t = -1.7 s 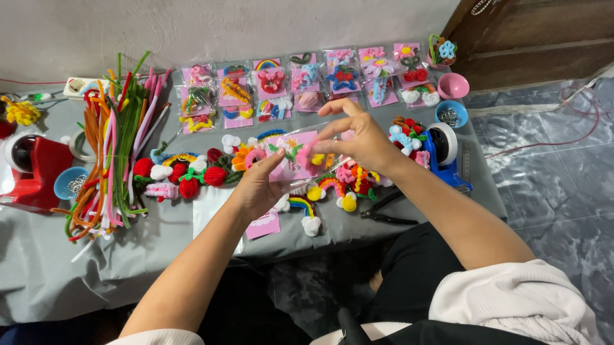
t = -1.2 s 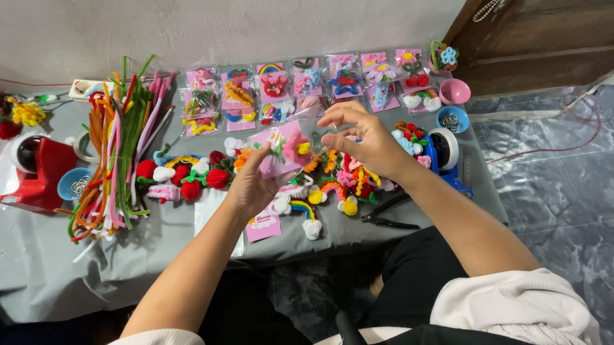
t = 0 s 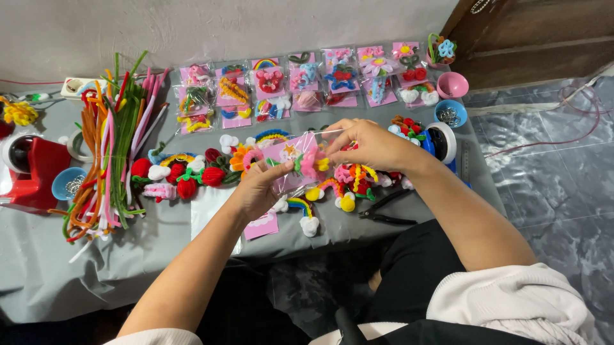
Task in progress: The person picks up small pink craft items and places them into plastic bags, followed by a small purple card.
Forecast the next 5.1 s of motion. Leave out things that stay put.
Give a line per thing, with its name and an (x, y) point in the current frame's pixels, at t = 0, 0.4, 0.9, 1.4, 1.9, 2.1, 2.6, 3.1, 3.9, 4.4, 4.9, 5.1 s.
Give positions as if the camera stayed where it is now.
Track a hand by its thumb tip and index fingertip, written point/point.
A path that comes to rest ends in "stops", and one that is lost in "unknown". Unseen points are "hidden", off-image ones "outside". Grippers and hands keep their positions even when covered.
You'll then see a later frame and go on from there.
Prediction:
clear bag with pink flower keychain and card: (293, 161) (294, 157) (291, 145) (298, 165) (302, 168) (299, 168) (298, 177) (299, 170) (302, 128) (298, 160) stops
left hand: (286, 165)/(289, 158) (287, 154)/(290, 155) (274, 136)/(289, 135) (290, 156)/(285, 134) (287, 156)/(290, 152) (281, 158)/(284, 154) (271, 158)/(274, 156) (274, 159)/(277, 159) (271, 133)/(274, 129) (274, 157)/(275, 159) stops
right hand: (330, 162)/(326, 162) (330, 138)/(329, 134) (329, 143)/(328, 141) (331, 167)/(328, 161) (323, 176)/(315, 165) (326, 172)/(327, 172) (324, 151)/(328, 130) (324, 147)/(319, 146) (326, 120)/(322, 118) (322, 145)/(320, 147) (320, 145)/(321, 152) (310, 157)/(313, 150)

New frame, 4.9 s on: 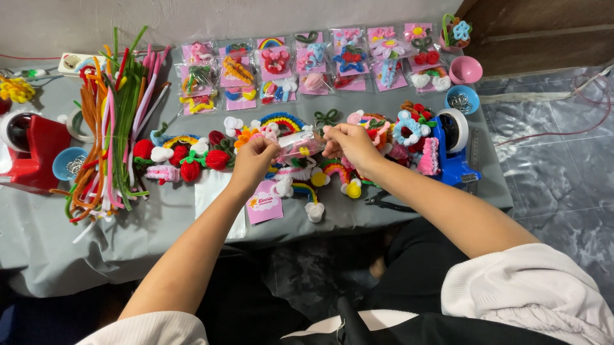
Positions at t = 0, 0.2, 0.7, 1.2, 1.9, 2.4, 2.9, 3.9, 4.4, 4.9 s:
clear bag with pink flower keychain and card: (299, 147) (297, 146) (303, 142) (306, 146) (305, 146) (306, 145) (305, 143) (312, 109) (310, 101) (311, 103)
left hand: (279, 148)/(278, 152) (279, 143)/(280, 147) (278, 131)/(282, 135) (288, 150)/(288, 153) (285, 154)/(286, 156) (293, 152)/(290, 161) (294, 152)/(289, 159) (297, 132)/(296, 136) (292, 123)/(291, 128) (293, 124)/(294, 129)
right hand: (325, 131)/(325, 138) (314, 142)/(318, 135) (324, 129)/(323, 123) (326, 141)/(324, 140) (329, 144)/(326, 144) (329, 146)/(327, 149) (330, 147)/(327, 151) (384, 110)/(380, 113) (488, 164)/(487, 160) (484, 166)/(483, 164)

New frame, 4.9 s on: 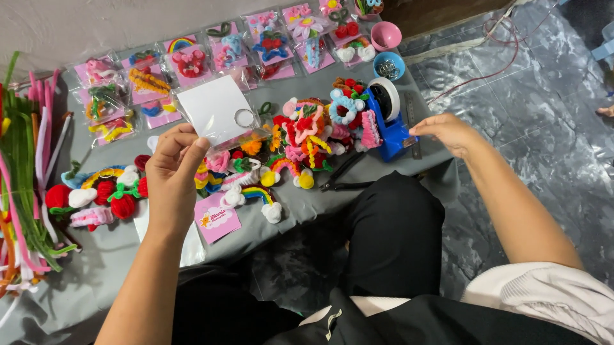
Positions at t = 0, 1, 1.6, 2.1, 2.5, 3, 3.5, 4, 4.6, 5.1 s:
clear bag with pink flower keychain and card: (217, 112) (222, 110) (206, 116) (198, 115) (204, 114) (210, 120) (227, 132) (218, 142) (227, 149) (220, 150)
left hand: (203, 139)/(207, 144) (210, 139)/(210, 143) (198, 143)/(202, 150) (194, 142)/(199, 150) (195, 148)/(201, 156) (198, 152)/(203, 159) (208, 154)/(212, 164) (189, 146)/(198, 150) (187, 140)/(209, 154) (208, 152)/(205, 137)
right hand: (414, 132)/(413, 130) (406, 165)/(410, 163) (256, 126)/(252, 116) (214, 131)/(211, 124) (215, 135)/(215, 124) (216, 141)/(214, 95) (240, 102)/(238, 81) (243, 157)/(234, 132) (240, 161)/(228, 121) (231, 161)/(224, 111)

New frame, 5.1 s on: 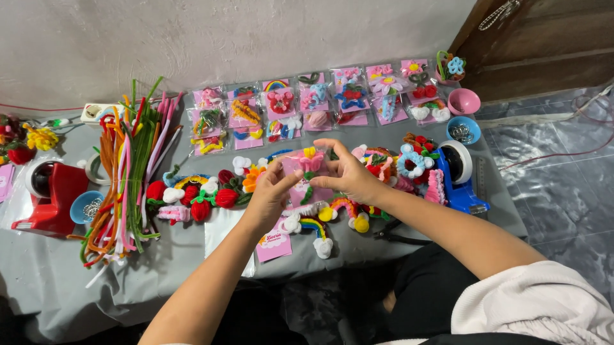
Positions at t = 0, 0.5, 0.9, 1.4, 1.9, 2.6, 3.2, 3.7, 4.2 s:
left hand: (295, 174)/(292, 160) (299, 174)/(291, 153) (299, 175)/(296, 160) (300, 177)/(297, 163) (298, 184)/(296, 165) (302, 184)/(300, 163) (302, 184)/(300, 181) (304, 181)/(303, 176) (307, 183)/(302, 181)
right hand: (312, 186)/(315, 141) (315, 189)/(318, 135) (314, 191)/(317, 132) (317, 161)/(316, 142) (318, 184)/(313, 152) (318, 186)/(314, 152) (324, 180)/(319, 149) (321, 184)/(320, 149) (319, 170)/(319, 148)

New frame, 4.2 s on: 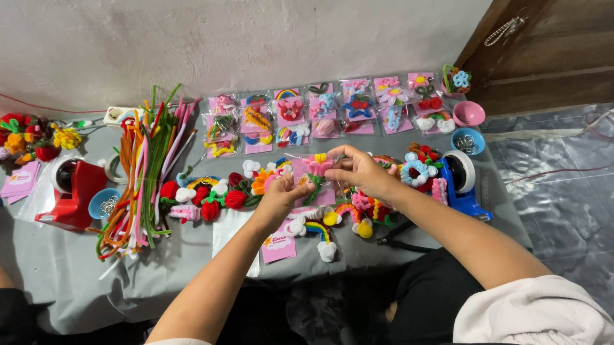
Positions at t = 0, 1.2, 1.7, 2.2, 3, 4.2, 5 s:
clear bag with pink flower keychain and card: (313, 178) (312, 182) (312, 185) (315, 188) (315, 185) (313, 166) (325, 152)
left hand: (314, 187)/(309, 185) (310, 186)/(296, 194) (300, 175)/(289, 169) (306, 177)/(308, 171) (305, 180)/(308, 171) (295, 181)/(300, 179) (304, 179)/(309, 181)
right hand: (326, 175)/(327, 154) (331, 189)/(328, 157) (332, 192)/(325, 157) (330, 167)/(326, 163) (333, 160)/(334, 166) (325, 181)/(328, 156) (348, 160)/(344, 156)

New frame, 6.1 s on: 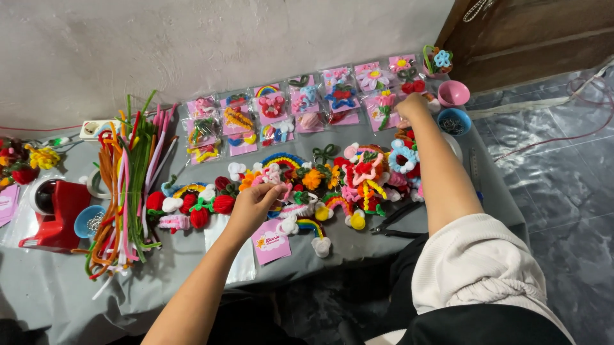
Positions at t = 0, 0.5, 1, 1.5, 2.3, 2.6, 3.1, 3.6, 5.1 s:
empty clear plastic bag: (230, 248) (230, 248) (230, 248) (230, 248) (230, 248) (230, 248) (230, 248) (221, 252) (175, 217)
left hand: (280, 189)/(287, 191) (278, 190)/(284, 190) (250, 191)/(254, 189) (215, 222)/(212, 223) (213, 246)/(194, 249) (207, 247)/(196, 253) (203, 247)/(199, 251) (198, 243)/(200, 245) (171, 212)/(172, 210)
right hand: (389, 118)/(401, 113) (382, 127)/(389, 125) (386, 106)/(391, 106) (343, 139)/(347, 134) (345, 140)/(351, 140) (331, 151)/(322, 147) (330, 144)/(322, 140) (328, 145)/(319, 140) (276, 251)/(269, 235)

